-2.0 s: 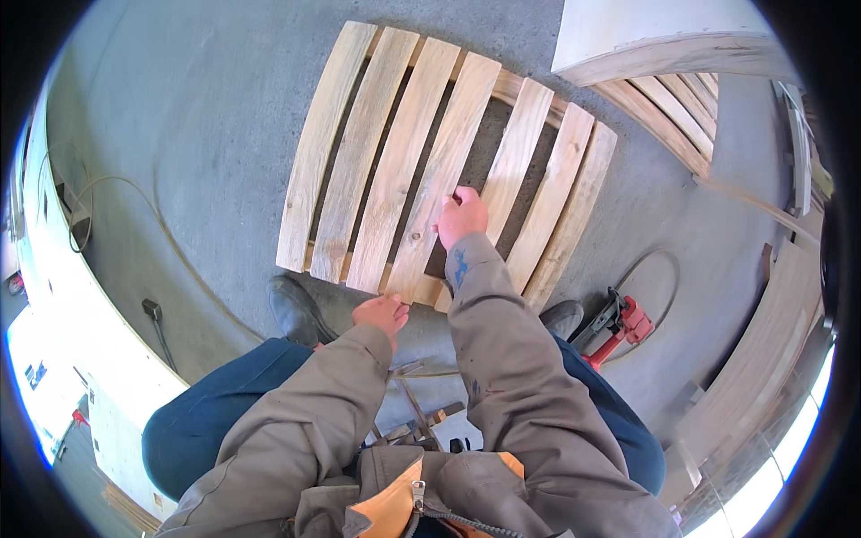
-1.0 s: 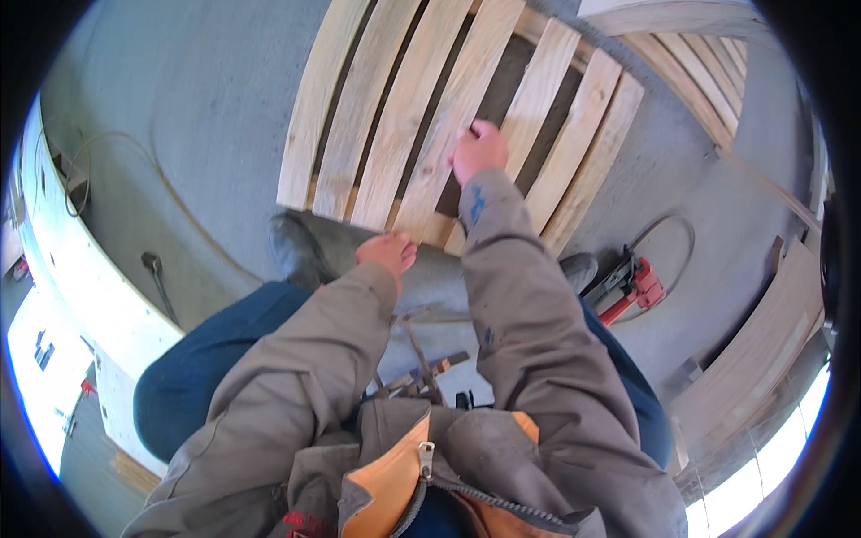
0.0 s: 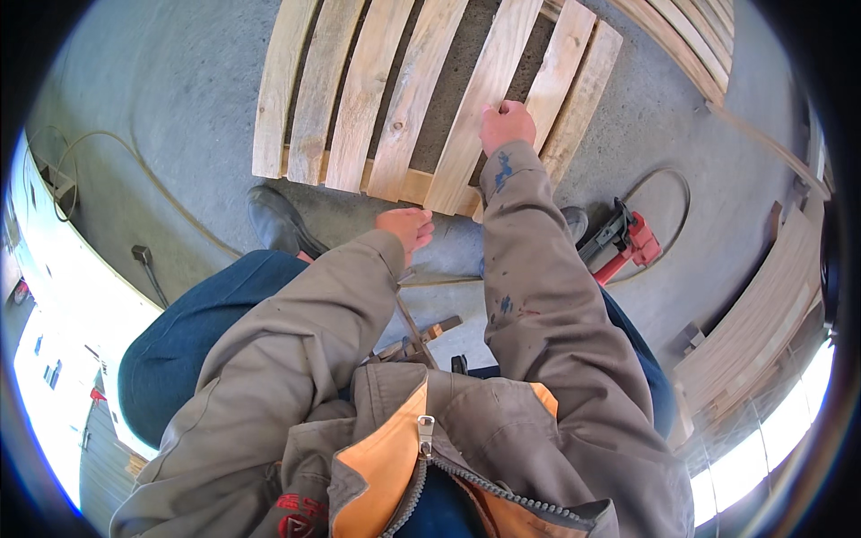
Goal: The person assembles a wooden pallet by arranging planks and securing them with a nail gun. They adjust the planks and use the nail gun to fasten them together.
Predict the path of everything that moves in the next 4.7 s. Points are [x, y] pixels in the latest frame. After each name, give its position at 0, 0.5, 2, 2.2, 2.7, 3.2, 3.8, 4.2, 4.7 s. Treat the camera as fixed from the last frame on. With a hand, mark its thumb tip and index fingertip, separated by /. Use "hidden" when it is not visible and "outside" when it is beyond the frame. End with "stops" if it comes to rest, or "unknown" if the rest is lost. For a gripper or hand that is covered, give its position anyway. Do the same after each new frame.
pale wooden plank: [482, 97] [472, 99] [459, 98] [463, 93] [475, 71] [474, 68] [473, 66] [477, 67] [485, 72]
right hand: [486, 107]/[498, 110] [482, 107]/[483, 109] [476, 98]/[474, 99] [477, 100]/[475, 101] [471, 105]/[471, 105] [470, 105]/[470, 105] [468, 105]/[468, 106] [467, 104]/[469, 104] [464, 128]/[487, 120]

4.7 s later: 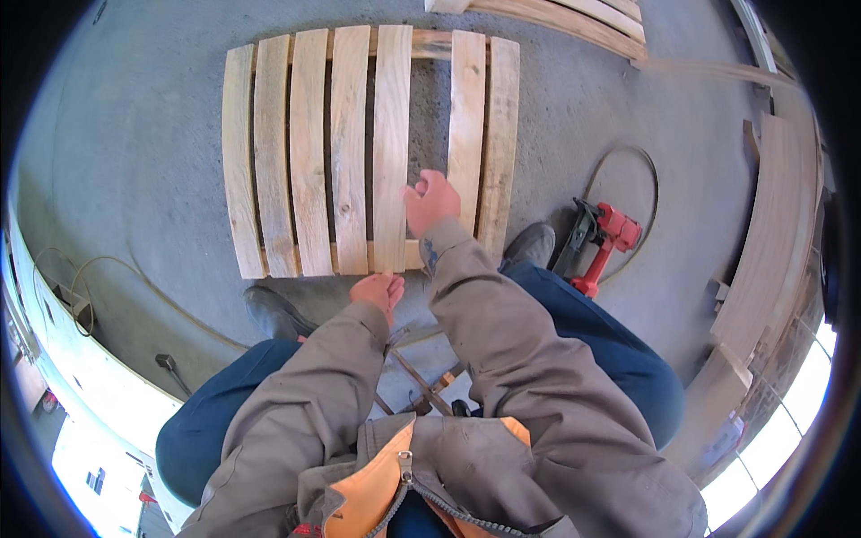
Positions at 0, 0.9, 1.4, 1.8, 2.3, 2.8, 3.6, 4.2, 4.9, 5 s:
pale wooden plank: [390, 143] [393, 174] [393, 174] [393, 174] [390, 160] [388, 157] [389, 145] stops
left hand: [390, 274]/[392, 276] [393, 283]/[393, 290] [382, 272]/[371, 263] [391, 272]/[376, 262] [397, 276]/[380, 263] [397, 275]/[378, 264] [389, 271]/[388, 272] stops
right hand: [407, 191]/[427, 176] [455, 245]/[460, 241] [407, 264]/[417, 255] [400, 262]/[410, 255] [401, 263]/[410, 259] [399, 263]/[411, 255] [408, 160]/[420, 156] [407, 157]/[412, 155] unknown

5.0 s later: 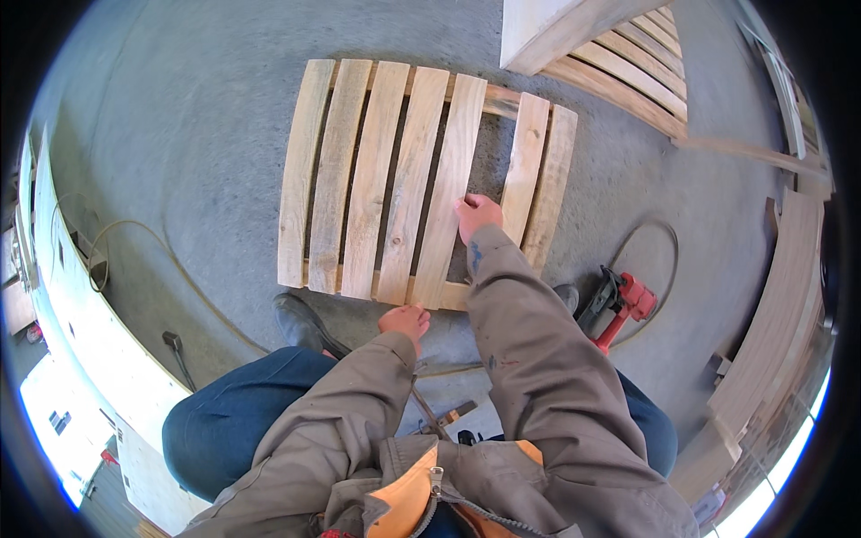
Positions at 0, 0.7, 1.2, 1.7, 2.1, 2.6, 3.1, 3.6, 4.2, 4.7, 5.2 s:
left hand: [418, 305]/[417, 306] [446, 331]/[442, 338] [442, 342]/[432, 346] [435, 390]/[429, 375] [441, 447]/[437, 425] [448, 439]/[444, 416] [445, 432]/[444, 407] [448, 443]/[451, 417] [441, 426]/[443, 397] [431, 408]/[428, 377] [445, 403]/[443, 372]
right hand: [456, 202]/[462, 201] [476, 217]/[497, 208] [519, 279]/[536, 272] [605, 279]/[605, 268] [724, 311]/[730, 292] [700, 315]/[710, 288] [702, 320]/[712, 295] [680, 308]/[694, 282] [794, 328]/[785, 305] unknown

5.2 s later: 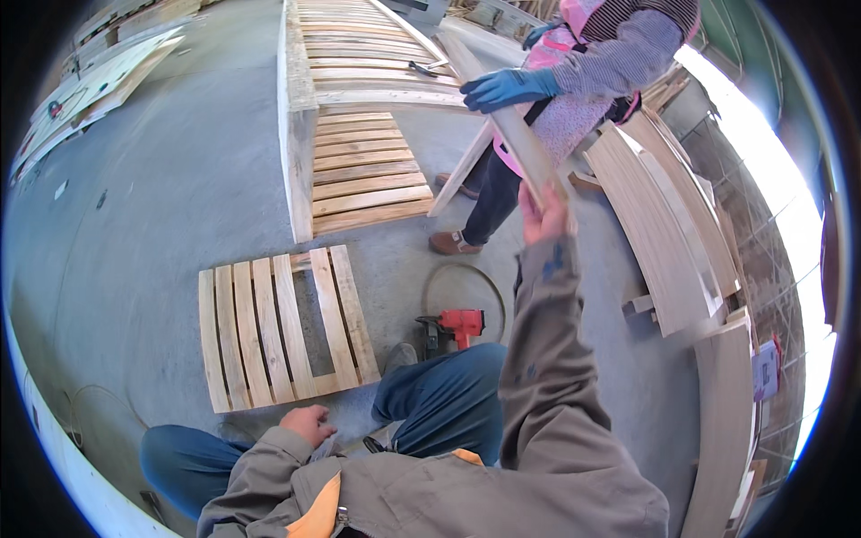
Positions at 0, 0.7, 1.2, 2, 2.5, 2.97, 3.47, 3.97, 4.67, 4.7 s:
yellowish wooden plank: [504, 118] [206, 411] [236, 357] [273, 312] [295, 299] [293, 298] [294, 297] [293, 292] [288, 300] [288, 301]
left hand: [332, 431]/[323, 414] [246, 339]/[257, 328] [263, 344]/[265, 330] [306, 338]/[303, 334] [312, 349]/[305, 343] [319, 361]/[319, 352] [320, 362]/[318, 353] [317, 360]/[316, 353] [315, 386]/[314, 387] [318, 390]/[318, 391]
right hand: [547, 184]/[545, 175] [366, 404]/[343, 401] [333, 412]/[330, 367] [311, 384]/[322, 354] [333, 351]/[332, 346] [328, 355]/[325, 350] [323, 356]/[332, 339] [315, 350]/[333, 330] stops

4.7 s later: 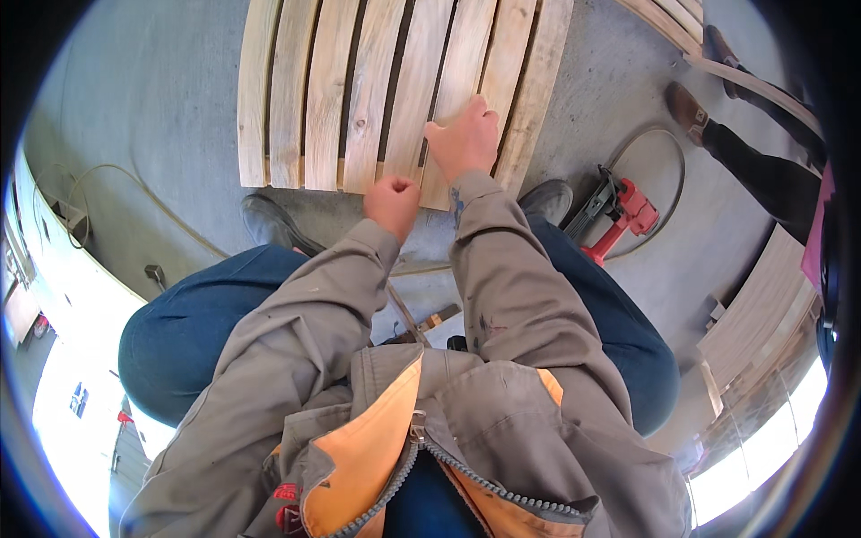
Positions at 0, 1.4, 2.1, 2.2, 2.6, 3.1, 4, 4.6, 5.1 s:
pinkish wooden plank: [500, 78] [500, 78] [491, 88] [492, 86] [496, 83] [493, 83] [486, 91] [483, 101] [482, 102]
yellowish wooden plank: [457, 83] [476, 88] stops
left hand: [414, 187]/[412, 186] [427, 207]/[429, 212] [477, 125]/[480, 97] [482, 90]/[491, 59] outside outside outside outside outside
right hand: [437, 129]/[480, 105] [457, 213]/[460, 217] [458, 203]/[450, 204] [458, 204]/[450, 205] [458, 209]/[449, 209] stops

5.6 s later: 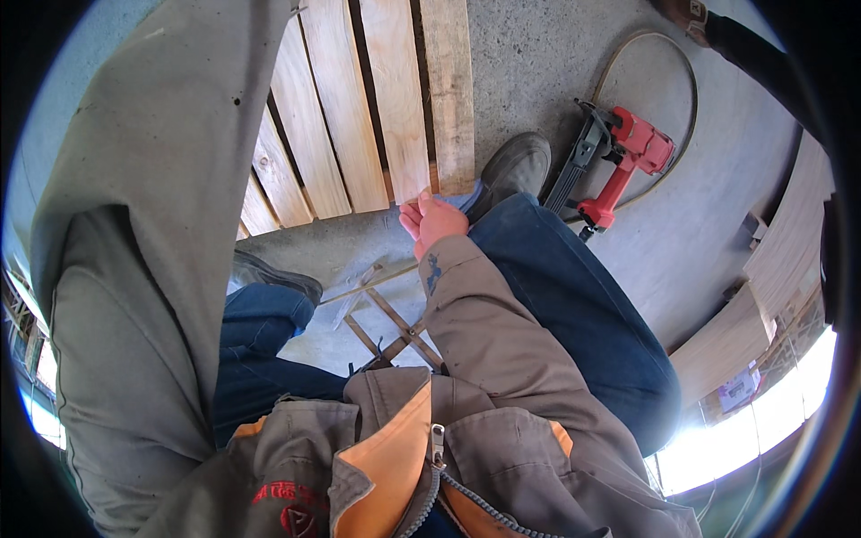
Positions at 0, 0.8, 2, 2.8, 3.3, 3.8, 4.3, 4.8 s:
pinkish wooden plank: [397, 74] [398, 70] [397, 63] [391, 52] stops
red pneumatic nail gun: [620, 157] [620, 157] [620, 157] [620, 157] [616, 146] [615, 149] [637, 111] outside
left hand: outside outside [384, 153]/[395, 93] [387, 175]/[392, 111] [384, 166]/[391, 110] [384, 163]/[390, 112] [391, 154]/[396, 109] [398, 149]/[399, 110]
right hand: [423, 195]/[417, 198] [424, 192]/[415, 192] [421, 185]/[418, 185] [441, 188]/[443, 189] [608, 161]/[620, 169] [607, 170]/[616, 164] [650, 148]/[651, 124] outside

